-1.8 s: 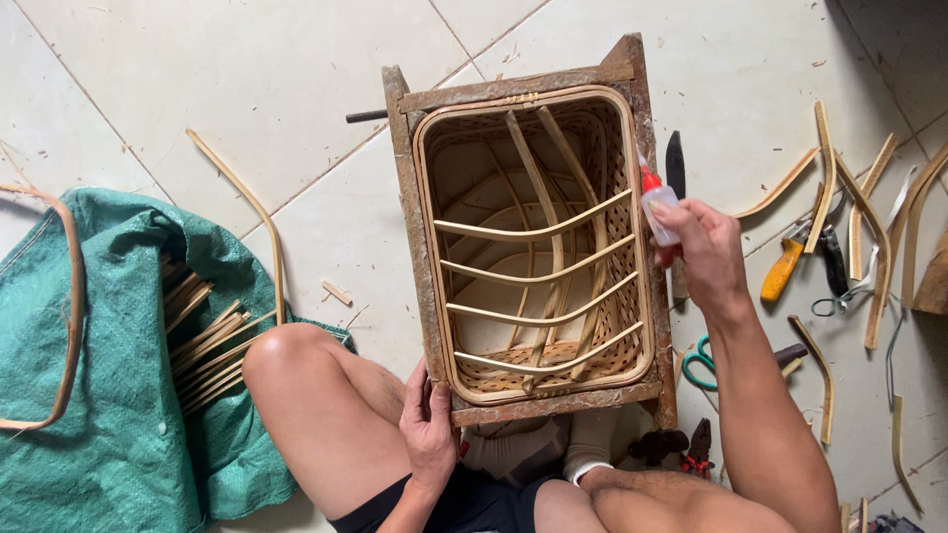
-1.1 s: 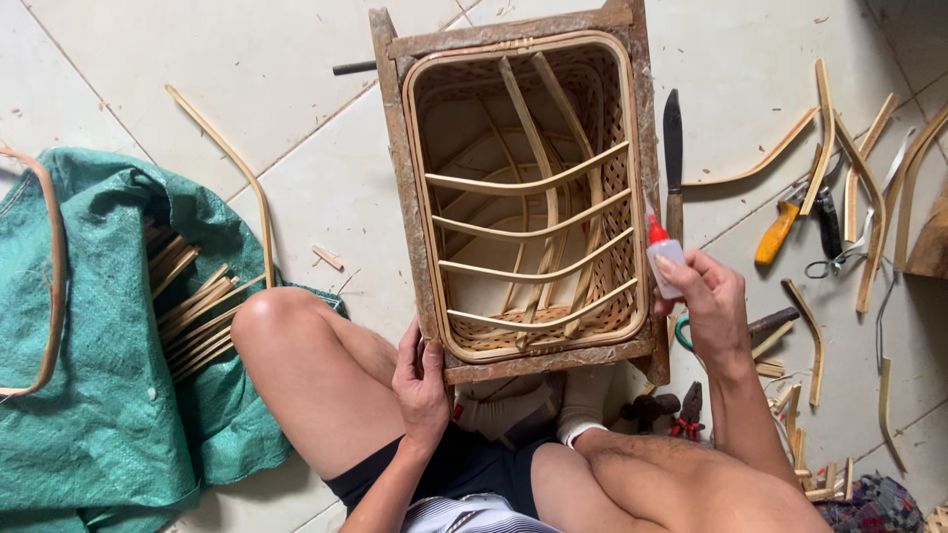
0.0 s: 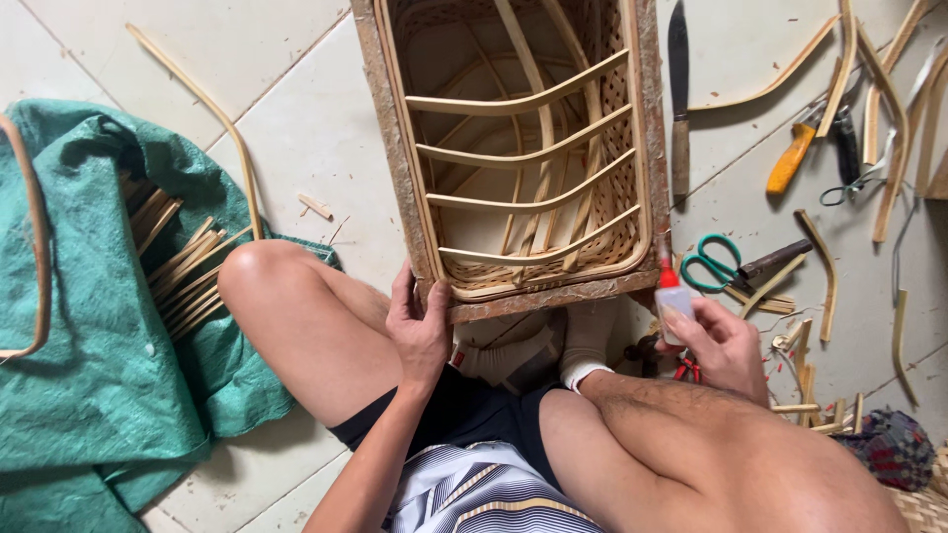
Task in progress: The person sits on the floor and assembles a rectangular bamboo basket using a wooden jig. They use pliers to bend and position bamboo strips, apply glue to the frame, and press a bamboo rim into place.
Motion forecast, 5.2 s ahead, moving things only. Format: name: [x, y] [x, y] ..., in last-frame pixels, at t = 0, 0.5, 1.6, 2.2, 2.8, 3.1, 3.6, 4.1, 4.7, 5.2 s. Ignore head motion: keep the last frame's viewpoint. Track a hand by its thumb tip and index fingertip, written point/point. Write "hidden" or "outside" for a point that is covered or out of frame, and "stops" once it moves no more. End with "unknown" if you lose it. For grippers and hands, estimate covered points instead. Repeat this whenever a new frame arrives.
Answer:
glue bottle with red cap: [674, 306] [709, 267] [654, 259] [609, 260] [572, 265] [554, 265] [684, 247] [760, 236] [748, 239] [748, 239]
rounded rectangular rattan hoop: [15, 237] [15, 237] [15, 237] [15, 237] [15, 237] [15, 237] [15, 237] [15, 237] [73, 169] [153, 77]
left hand: [442, 285]/[417, 254] [442, 255]/[416, 220] [436, 247]/[417, 215] [435, 248]/[415, 218] [431, 249]/[413, 220] [430, 250]/[412, 221] [355, 276]/[339, 246] [102, 297]/[36, 290] [10, 312]/[12, 305] [322, 205]/[318, 179]
right hand: [673, 314]/[667, 310] [708, 277]/[718, 238] [677, 278]/[675, 240] [637, 273]/[629, 237] [616, 275]/[601, 241] [601, 272]/[587, 240] [564, 228]/[573, 202] [711, 222]/[732, 219] [756, 281]/[780, 275] [691, 350]/[697, 346]

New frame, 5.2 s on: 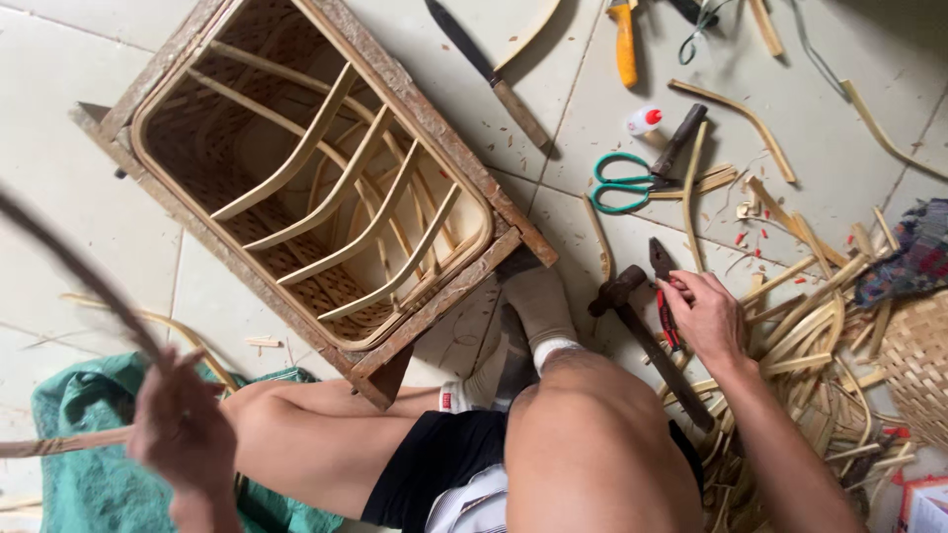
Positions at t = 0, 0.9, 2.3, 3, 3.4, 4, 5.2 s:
rounded rectangular rattan hoop: [52, 333] [221, 163] [353, 198] [305, 259] [295, 271] [374, 224] [87, 530]
dark-bladed knife with wooden handle: [490, 77] [522, 65] [513, 412] [523, 419] [533, 401] [547, 359] hidden
left hand: [180, 377]/[167, 358] [308, 324]/[301, 305] [427, 394]/[409, 359] [400, 458]/[383, 409] [395, 469]/[375, 418] [457, 343]/[437, 319] [412, 429]/[406, 413]
right hand: [670, 285]/[676, 276] [508, 37]/[512, 31] [484, 371]/[456, 338] [497, 378]/[479, 368] [513, 354]/[490, 342] [504, 319]/[495, 299] [569, 300]/[560, 283]

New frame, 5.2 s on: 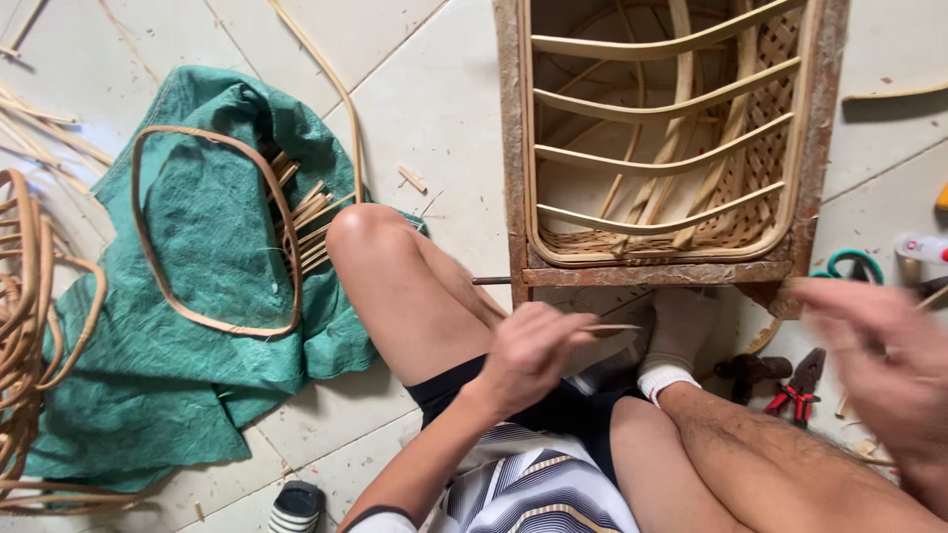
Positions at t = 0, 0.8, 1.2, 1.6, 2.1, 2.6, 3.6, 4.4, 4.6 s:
glue bottle with red cap: [921, 249] [921, 249] [921, 249] [921, 249] [921, 249] [921, 249] [921, 249] outside outside
thin rattan sliver: [610, 329] [581, 264] [579, 264] [583, 267] [591, 264] [604, 260] [621, 259] hidden hidden
left hand: [580, 338]/[586, 321] [592, 330]/[578, 286] [598, 330]/[583, 283] [588, 329]/[573, 279] [569, 317]/[579, 265] [580, 313]/[603, 263] [609, 313]/[613, 264] [622, 321]/[625, 269] [628, 321]/[629, 271]
right hand: [811, 324]/[811, 303] [605, 280]/[598, 264] [615, 290]/[595, 264] [614, 279]/[604, 260] [636, 278]/[609, 263] [641, 272]/[628, 252] [755, 259]/[748, 247] [932, 263]/outside [913, 309]/outside

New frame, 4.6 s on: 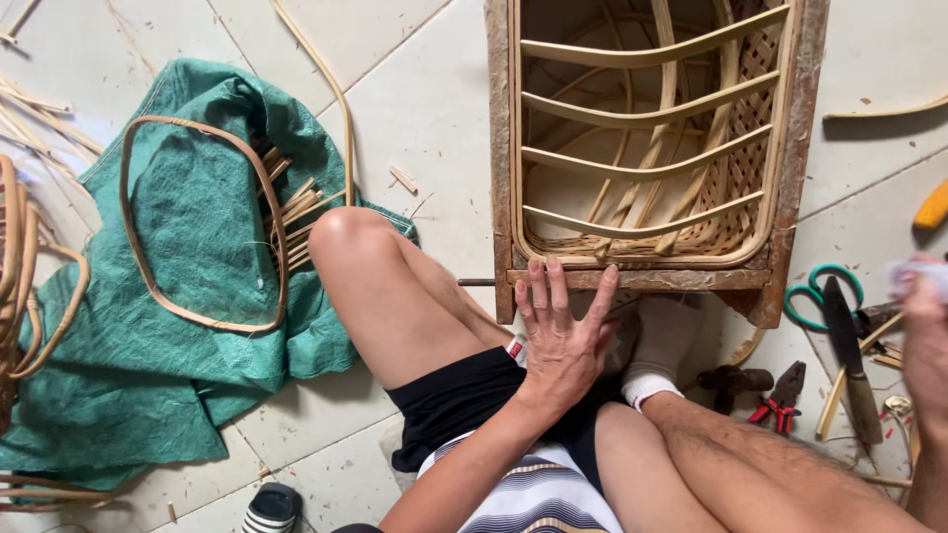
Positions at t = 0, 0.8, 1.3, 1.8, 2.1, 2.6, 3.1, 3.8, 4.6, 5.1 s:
glue bottle with red cap: [918, 278] [703, 282] [696, 278] [653, 279] [645, 284] [622, 281] [602, 280] [630, 283] [693, 282] [692, 285]
left hand: [608, 324]/[611, 274] [596, 313]/[604, 271] [598, 319]/[576, 267] [560, 310]/[546, 267] [536, 299]/[513, 270] [523, 269]/[476, 227] [522, 268]/[476, 226] [539, 267]/[476, 224] stops
right hand: [874, 321]/[909, 300] [705, 303]/[698, 257] [700, 297]/[692, 255] [658, 296]/[647, 253] [642, 299]/[635, 257] [619, 294]/[614, 255] [605, 292]/[598, 257] [636, 301]/[631, 261] [698, 296]/[696, 255] [700, 295]/[697, 257]

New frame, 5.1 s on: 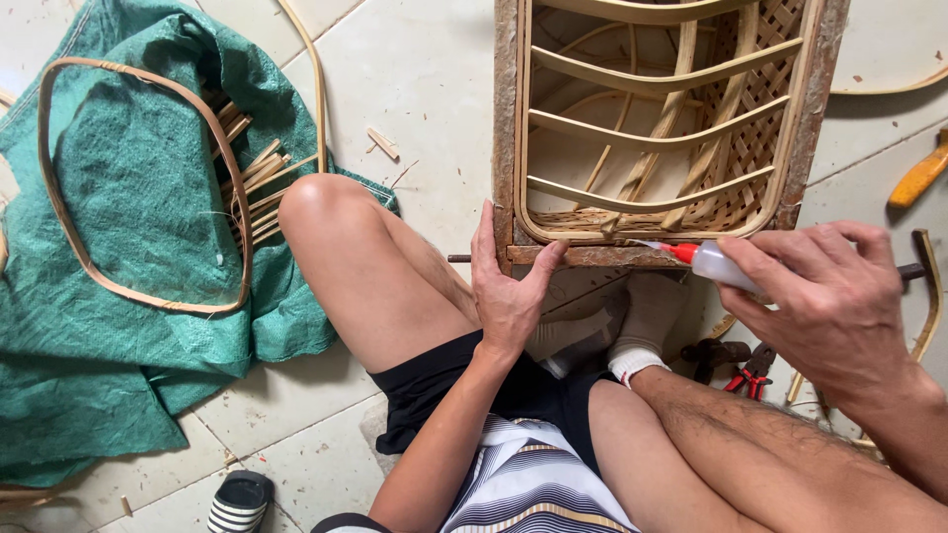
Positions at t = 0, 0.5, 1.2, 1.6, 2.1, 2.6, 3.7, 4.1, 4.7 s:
wooden jig with woven bamboo basket: [664, 110] [664, 110] [664, 110] [664, 110] [664, 110] [664, 110] [664, 110] [664, 110] outside
glue bottle with red cap: [721, 265] outside [882, 168] stops
left hand: [558, 247]/[485, 201] [572, 288]/[571, 262] [558, 270]/[575, 232] [548, 276]/[583, 233] [544, 286]/[571, 241] [534, 220]/[491, 169] [549, 255]/[508, 189] [548, 248]/[508, 180] [526, 240]/[496, 169]
right hand: [726, 276]/[729, 236] outside [880, 222]/[871, 220] [663, 245]/[657, 219] [646, 254]/[646, 233] [826, 322]/[827, 315] [821, 266]/[852, 245] [842, 168]/[889, 156] [735, 239]/[801, 193]

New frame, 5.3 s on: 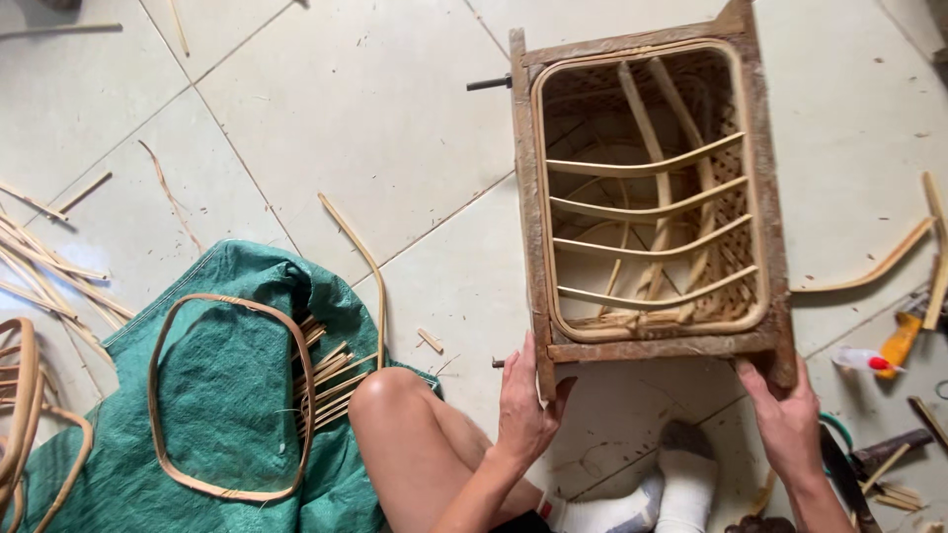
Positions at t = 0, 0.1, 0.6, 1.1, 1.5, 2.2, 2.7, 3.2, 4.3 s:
wooden jig with woven bamboo basket: [649, 192] [652, 207] [681, 195] [676, 164] [663, 153] [628, 126] [634, 134] [651, 232] [653, 242]
left hand: [572, 386]/[526, 334] [566, 381]/[528, 338] [554, 352]/[525, 309] [534, 310]/[524, 285] [546, 311]/[509, 268] [588, 351]/[545, 288] [616, 373]/[572, 311] [592, 393]/[590, 388] [481, 256]/[448, 239]
right hand: [746, 373]/[764, 348] [755, 386]/[769, 370] [753, 390]/[765, 375] [711, 367]/[730, 340] [736, 346]/[753, 319] [777, 255]/[780, 246] [788, 243]/[790, 234] [824, 248]/[823, 236] [852, 267]/[845, 246]

